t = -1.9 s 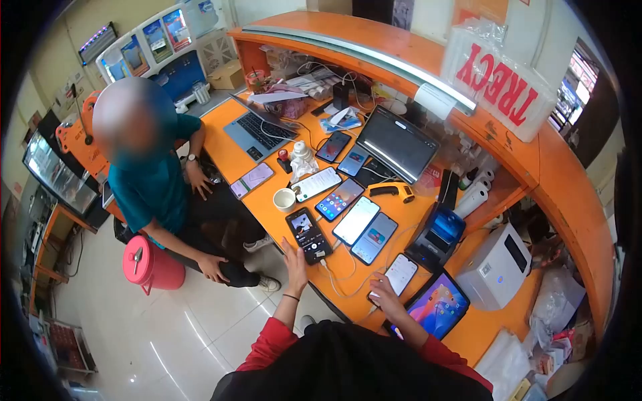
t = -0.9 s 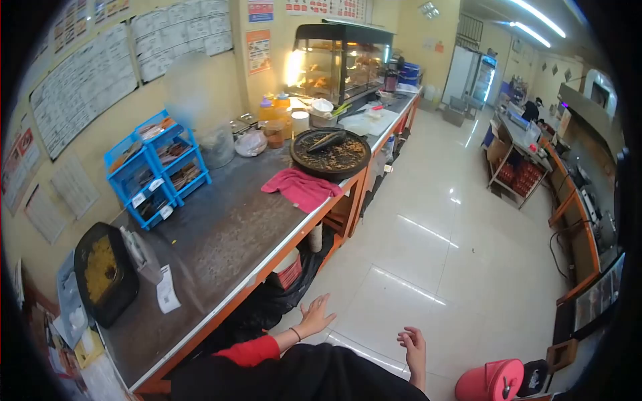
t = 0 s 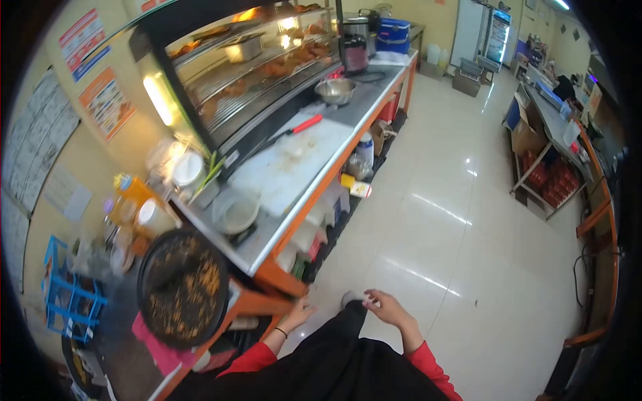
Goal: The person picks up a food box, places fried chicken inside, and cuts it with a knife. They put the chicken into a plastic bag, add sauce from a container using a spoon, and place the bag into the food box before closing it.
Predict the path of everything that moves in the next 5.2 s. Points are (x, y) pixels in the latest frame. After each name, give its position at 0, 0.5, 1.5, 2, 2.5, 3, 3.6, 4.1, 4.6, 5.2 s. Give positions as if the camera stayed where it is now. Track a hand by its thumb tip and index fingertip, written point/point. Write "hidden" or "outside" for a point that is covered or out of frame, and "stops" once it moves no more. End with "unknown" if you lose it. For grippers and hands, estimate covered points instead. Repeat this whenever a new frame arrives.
white and yellow paper food box: hidden hidden hidden hidden hidden hidden (353, 179) (391, 156) (335, 202) (166, 331)
white and yellow paper food box: hidden hidden (350, 178) (346, 173) (374, 173) (382, 187) (376, 186) (414, 169) (350, 186) (104, 255)
left hand: (316, 304)/(308, 292) (375, 185)/(364, 183) (350, 183)/(341, 170) (348, 177)/(337, 164) (379, 180)/(368, 169) (333, 180)/(331, 185) (352, 170)/(346, 175) (398, 155)/(396, 154) unknown
right hand: (364, 304)/(366, 294) (393, 186)/(392, 187) (355, 191)/(354, 189) (350, 187)/(351, 189) (377, 173)/(374, 176) (365, 188)/(364, 189) (361, 188)/(359, 187) (411, 167)/(408, 168) unknown

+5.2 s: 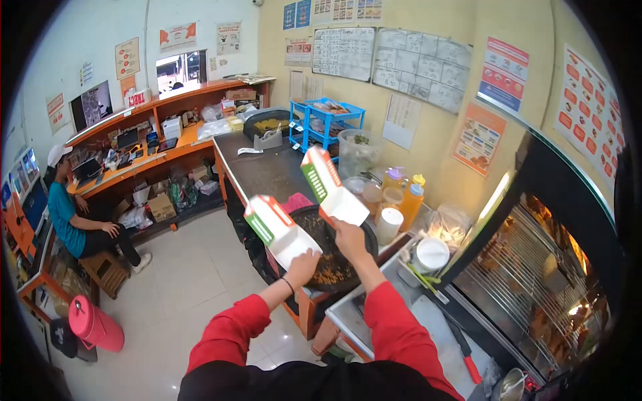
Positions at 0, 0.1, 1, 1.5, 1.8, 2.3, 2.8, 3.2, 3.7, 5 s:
white and yellow paper food box: (282, 233) (293, 241) (299, 243) stops
white and yellow paper food box: (333, 187) (312, 199) (315, 217) stops
sliding glass warmer door: (567, 327) (567, 327) (567, 327) (570, 334) (566, 320) (549, 298) stops
left hand: (314, 263)/(317, 255) (319, 261)/(320, 254) (444, 325)/(449, 311) (454, 360)/(462, 338) (523, 365)/(526, 350) (525, 368)/(529, 358) (528, 363)/(530, 361) (541, 356)/(547, 358) (543, 355)/(549, 349) (554, 368)/(555, 349)
right hand: (341, 231)/(333, 221) (321, 226)/(316, 219) (519, 377)/(526, 373) unknown

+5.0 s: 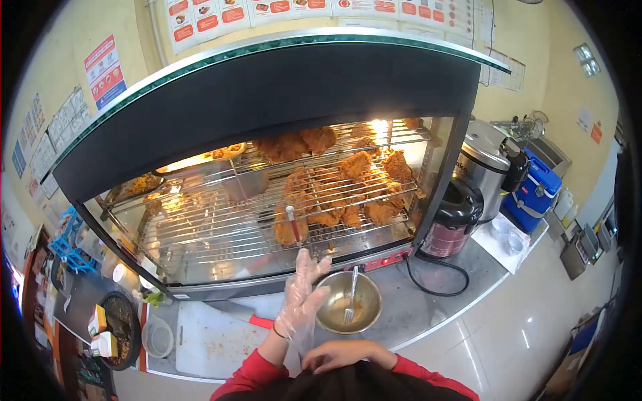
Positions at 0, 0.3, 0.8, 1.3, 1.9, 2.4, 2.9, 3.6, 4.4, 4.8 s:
fried chicken fillet: hidden hidden hidden hidden hidden hidden hidden (398, 150) (203, 345) (202, 347)
sliding glass warmer door: (231, 216) (231, 216) (231, 216) (231, 216) (231, 216) (231, 216) (231, 216) (231, 216) (256, 216) (313, 190)
left hand: (328, 278)/(307, 253) (387, 185)/(391, 165) (354, 114)/(343, 105) (349, 114)/(337, 106) (358, 117)/(346, 110) (372, 116)/(360, 108) (378, 119)/(369, 104) (382, 160)/(383, 142) (212, 356)/(205, 351) (202, 379)/(192, 376)
right hand: (315, 362)/(312, 358) (378, 293)/(382, 277) (413, 283)/(410, 269) (434, 283)/(426, 273) (443, 277)/(438, 271) (446, 284)/(441, 278) (440, 300)/(434, 295) (429, 307)/(420, 303) (306, 220)/(312, 207) (391, 197)/(404, 186)

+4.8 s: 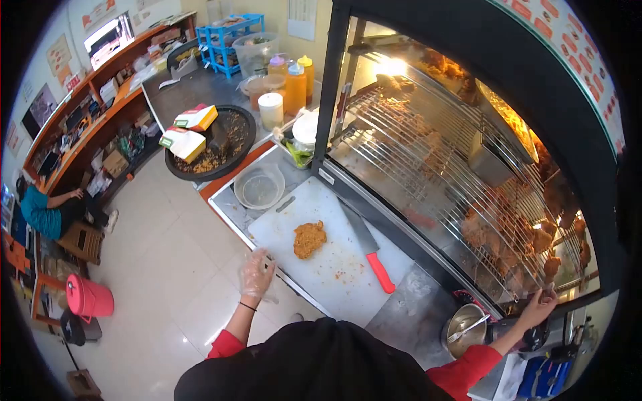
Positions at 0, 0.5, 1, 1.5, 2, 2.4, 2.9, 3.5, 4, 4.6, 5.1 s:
red-handled knife: (367, 247) (366, 242) (358, 252) (335, 283) (317, 276) (329, 273) (319, 270) (329, 268) (333, 257) (327, 260) (335, 253)
fried chicken fillet: (310, 240) (310, 238) (330, 259) (327, 255) stops
sliding glass warmer door: (522, 229) (513, 246) stops
left hand: (275, 264)/(267, 253) (300, 234)/(295, 221) (311, 244)/(316, 235) (321, 227)/(326, 215) (311, 230)/(313, 217) (319, 225)/(321, 213) (307, 221)/(308, 211) (313, 218)/(313, 211) (319, 206)/(318, 198) (312, 215)/(310, 211) (323, 207)/(320, 206)
right hand: (543, 288)/(553, 290) (382, 269)/(389, 258) (364, 282)/(375, 280) (345, 293)/(357, 293) (332, 293)/(343, 291) (345, 284)/(357, 282) (336, 281)/(348, 279) (344, 273)/(355, 270) (347, 267)/(359, 264) (345, 267)/(354, 264) (353, 259)/(364, 257)

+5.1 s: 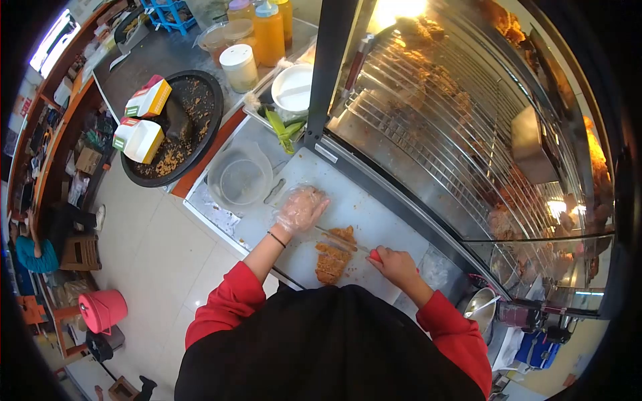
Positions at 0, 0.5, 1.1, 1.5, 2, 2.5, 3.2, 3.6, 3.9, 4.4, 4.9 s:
red-handled knife: (343, 243) (331, 237) (390, 254) (373, 273) (357, 276) (201, 201) (201, 168) (222, 176) (230, 178) (316, 209) (339, 243)
fried chicken fillet: (335, 254) (335, 254) (336, 256) (338, 258) (339, 235) (159, 157) (144, 137) (146, 135) (147, 141) stops
left hand: (327, 203)/(322, 197) (311, 204)/(306, 198) (339, 237)/(345, 221) (329, 285)/(357, 250) (344, 260)/(349, 223) (169, 181)/(149, 140) (139, 147)/(138, 123) (143, 138)/(144, 123) (144, 135)/(146, 128) (202, 193)/(227, 179) (298, 213)/(322, 215)
right hand: (369, 261)/(381, 256) (358, 256)/(369, 249) (407, 293)/(417, 289) (382, 307)/(379, 315) (370, 297)/(367, 305) (213, 207)/(222, 220) (221, 200)/(226, 215) (245, 215)/(248, 230) (249, 218)/(252, 232) (329, 261)/(326, 269) (355, 280)/(369, 275)

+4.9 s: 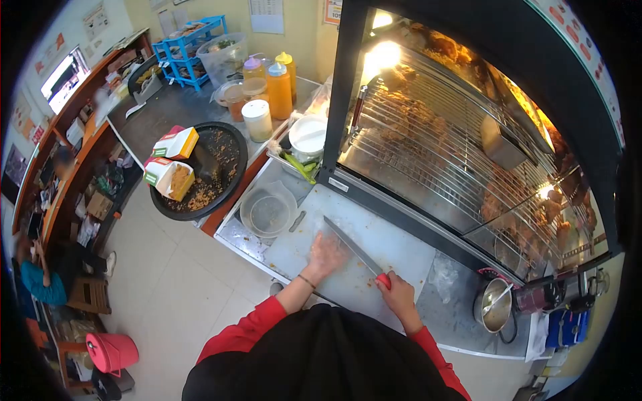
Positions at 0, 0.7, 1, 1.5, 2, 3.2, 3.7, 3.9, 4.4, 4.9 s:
white and yellow paper food box: (169, 178) (169, 178) (168, 177) (131, 147) (135, 125) (145, 110) (147, 111) (137, 105) (113, 117) (111, 120)
fried chicken fillet: (180, 182) (180, 182) (180, 182) (138, 157) (134, 135) hidden hidden hidden hidden hidden
left hand: (322, 233)/(341, 233) (153, 203)/(154, 200) (148, 182)/(150, 180) (115, 143)/(111, 142) (131, 115)/(128, 109) (135, 116)/(140, 106) (138, 117)/(141, 107) (133, 107)/(131, 99) (111, 115)/(112, 115) (109, 118)/(110, 119)
right hand: (377, 282)/(388, 278) (195, 176)/(194, 173) (191, 172)/(190, 171) (147, 147)/(149, 146) (134, 120)/(140, 109) (145, 120)/(148, 115) (150, 112)/(156, 113) (139, 103)/(146, 104) (148, 92)/(149, 95) (139, 100)/(138, 102)

